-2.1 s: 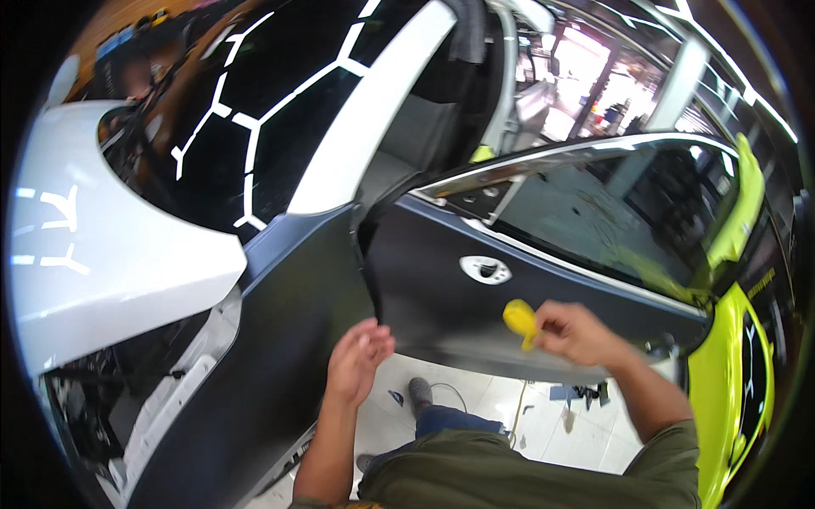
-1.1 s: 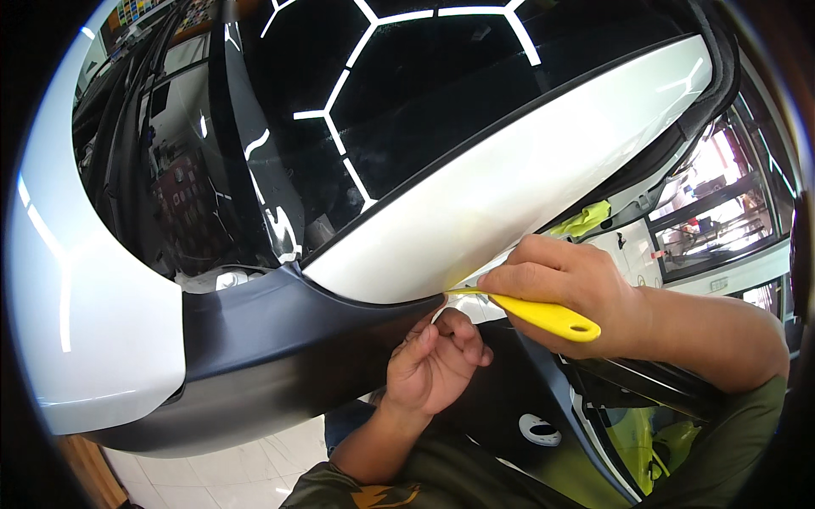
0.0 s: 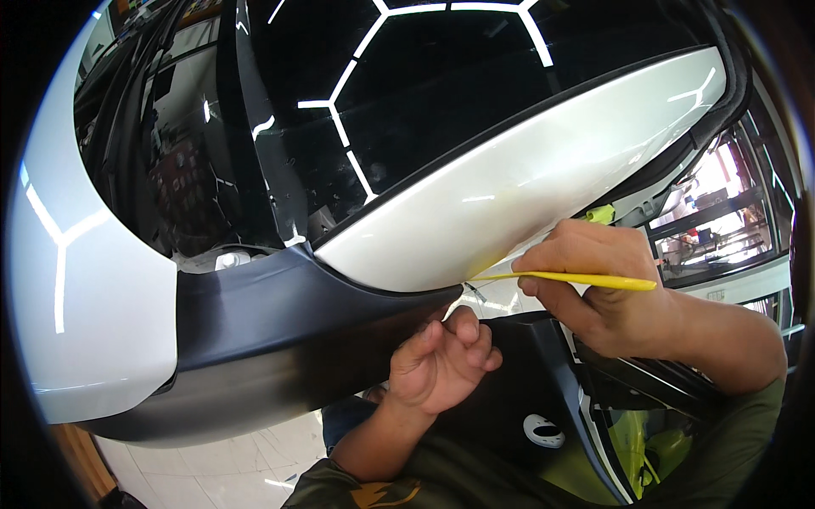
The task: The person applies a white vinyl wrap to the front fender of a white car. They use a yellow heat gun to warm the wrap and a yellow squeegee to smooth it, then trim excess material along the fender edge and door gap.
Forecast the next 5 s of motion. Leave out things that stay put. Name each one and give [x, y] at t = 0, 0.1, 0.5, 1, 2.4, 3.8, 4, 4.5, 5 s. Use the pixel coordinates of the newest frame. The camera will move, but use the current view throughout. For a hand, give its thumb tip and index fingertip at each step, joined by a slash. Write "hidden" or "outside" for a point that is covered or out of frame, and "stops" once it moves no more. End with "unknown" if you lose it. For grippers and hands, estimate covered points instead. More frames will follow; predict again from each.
yellow plastic squeegee: [567, 277] [561, 286] [554, 279] [574, 270] [748, 152] [522, 230] [624, 289] [442, 454] outside
left hand: [427, 328]/[465, 283] [430, 327]/[466, 280] [428, 324]/[465, 278] [421, 324]/[460, 281] [517, 323]/[616, 164] [428, 291]/[460, 269] [398, 325]/[434, 305] [454, 453]/[470, 443] outside
right hand: [537, 288]/[524, 271] [534, 288]/[521, 274] [525, 287]/[512, 274] [540, 286]/[531, 272] [750, 185]/[701, 133] [507, 246]/[523, 223] [618, 285]/[625, 256] [427, 458]/[422, 450] outside

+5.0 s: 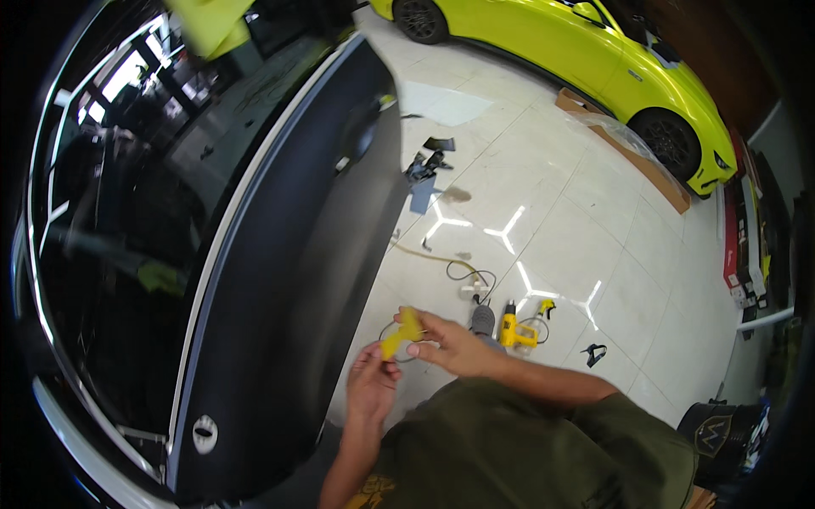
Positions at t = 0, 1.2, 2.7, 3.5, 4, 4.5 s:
yellow plastic squeegee: [402, 333] [475, 45] [169, 262] [197, 491] outside outside
left hand: [376, 351]/[383, 346] [396, 108]/[393, 114] [194, 269]/[195, 281] [128, 501]/outside outside outside
right hand: [412, 342]/[401, 309] [471, 40]/[468, 44] [172, 259]/[174, 263] [200, 486]/[209, 493] outside outside

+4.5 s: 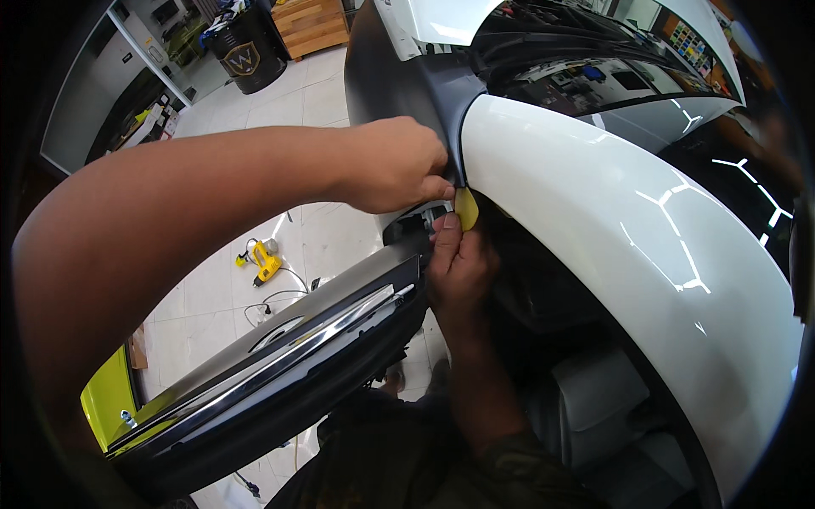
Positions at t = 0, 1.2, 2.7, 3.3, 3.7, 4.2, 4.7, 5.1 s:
yellow plastic squeegee: [466, 211] [499, 223] [485, 211] [487, 202] [475, 202] [482, 205] [487, 204] [477, 205]
left hand: [446, 191]/[417, 182] [411, 143]/[389, 142] [447, 210]/[436, 190] [451, 214]/[441, 194] [448, 217]/[436, 185] [447, 219]/[434, 183] [452, 221]/[432, 190] [444, 220]/[432, 183]
right hand: [451, 219]/[448, 217] [471, 235]/[473, 218] [472, 214]/[481, 198] [470, 204]/[461, 200] stops

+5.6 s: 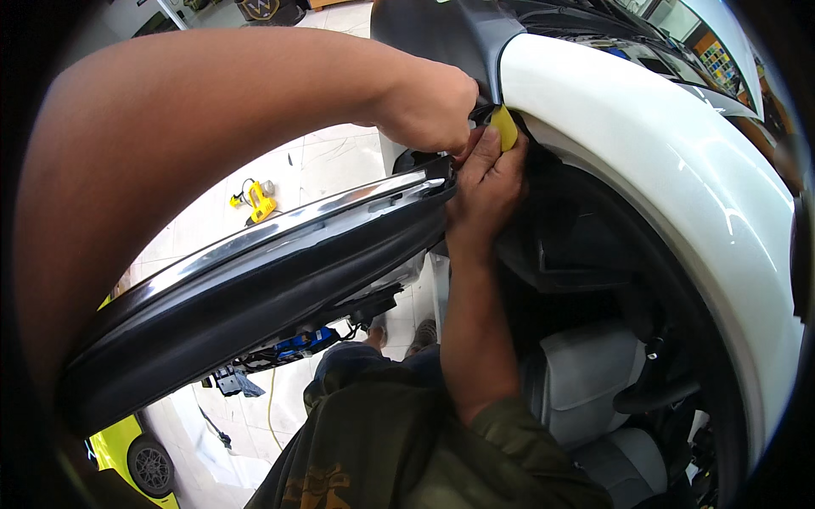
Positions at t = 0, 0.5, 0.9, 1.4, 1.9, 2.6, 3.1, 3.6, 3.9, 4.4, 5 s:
yellow plastic squeegee: [504, 130] [500, 128] [507, 146] [489, 147] [479, 321] [556, 264] [534, 140] [512, 112] [516, 123] [515, 126] [547, 245]
left hand: [457, 146]/[450, 106] [452, 137]/[444, 100] outside [473, 400]/[514, 357] [339, 399]/[335, 397] [457, 338]/[463, 304] [504, 176]/[474, 120] [520, 159]/[480, 104] [518, 158]/[477, 101] [511, 154]/[480, 104] [507, 186]/[494, 133]
right hand: [491, 128]/[486, 127] [490, 127]/[482, 131] [491, 153]/[493, 123] [464, 146]/[490, 94] [474, 336]/[472, 323] [536, 267]/[530, 247] [524, 162]/[516, 159] [507, 128]/[510, 148] [512, 144]/[517, 159] [508, 150]/[510, 166] [539, 264]/[535, 260]

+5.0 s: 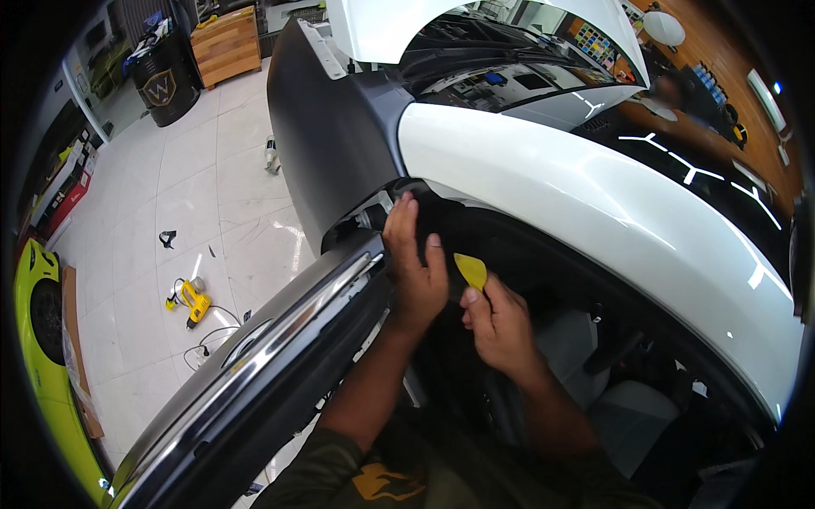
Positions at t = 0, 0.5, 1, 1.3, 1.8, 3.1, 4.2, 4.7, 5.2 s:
yellow plastic squeegee: [472, 272] [423, 211] [383, 223] [373, 224] hidden [477, 315] [437, 384] [443, 385] [446, 379]
left hand: [429, 238]/[410, 200] [426, 312]/[425, 293] [396, 355]/[397, 344] [392, 362]/[393, 351] [394, 359]/[395, 349] [419, 227]/[383, 197] [434, 354]/[432, 351] stops
right hand: [472, 289]/[467, 286] [421, 229]/[423, 236] [385, 243]/[392, 185] [372, 249]/[386, 185] [377, 257]/[371, 209] [477, 330]/[468, 309] [374, 183]/[380, 167] [356, 190]/[365, 173] [351, 206]/[355, 176]

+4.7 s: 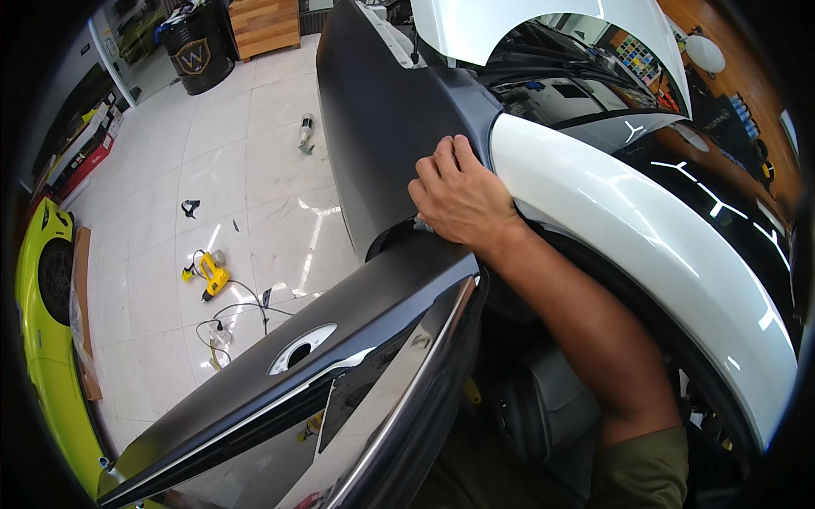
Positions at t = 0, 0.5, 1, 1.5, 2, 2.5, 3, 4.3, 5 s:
yellow plastic squeegee: [472, 391] [475, 384] [474, 383] [505, 360] [517, 344] [560, 378] [552, 383] stops
left hand: [466, 362]/[465, 356] [470, 357]/[468, 354] [464, 358]/[462, 356] [507, 344]/[502, 342] [476, 352]/[477, 337] [357, 435]/[353, 434] [376, 432]/[373, 428] [377, 471]/[377, 465] [479, 357]/[477, 332]
right hand: [426, 194]/[436, 177] [414, 208]/[423, 178] [509, 191]/[504, 144] [502, 380]/[499, 361] [520, 360]/[517, 344] [556, 388]/[557, 384] [480, 424]/[479, 420] [484, 414]/[484, 406] [513, 325]/[509, 301]

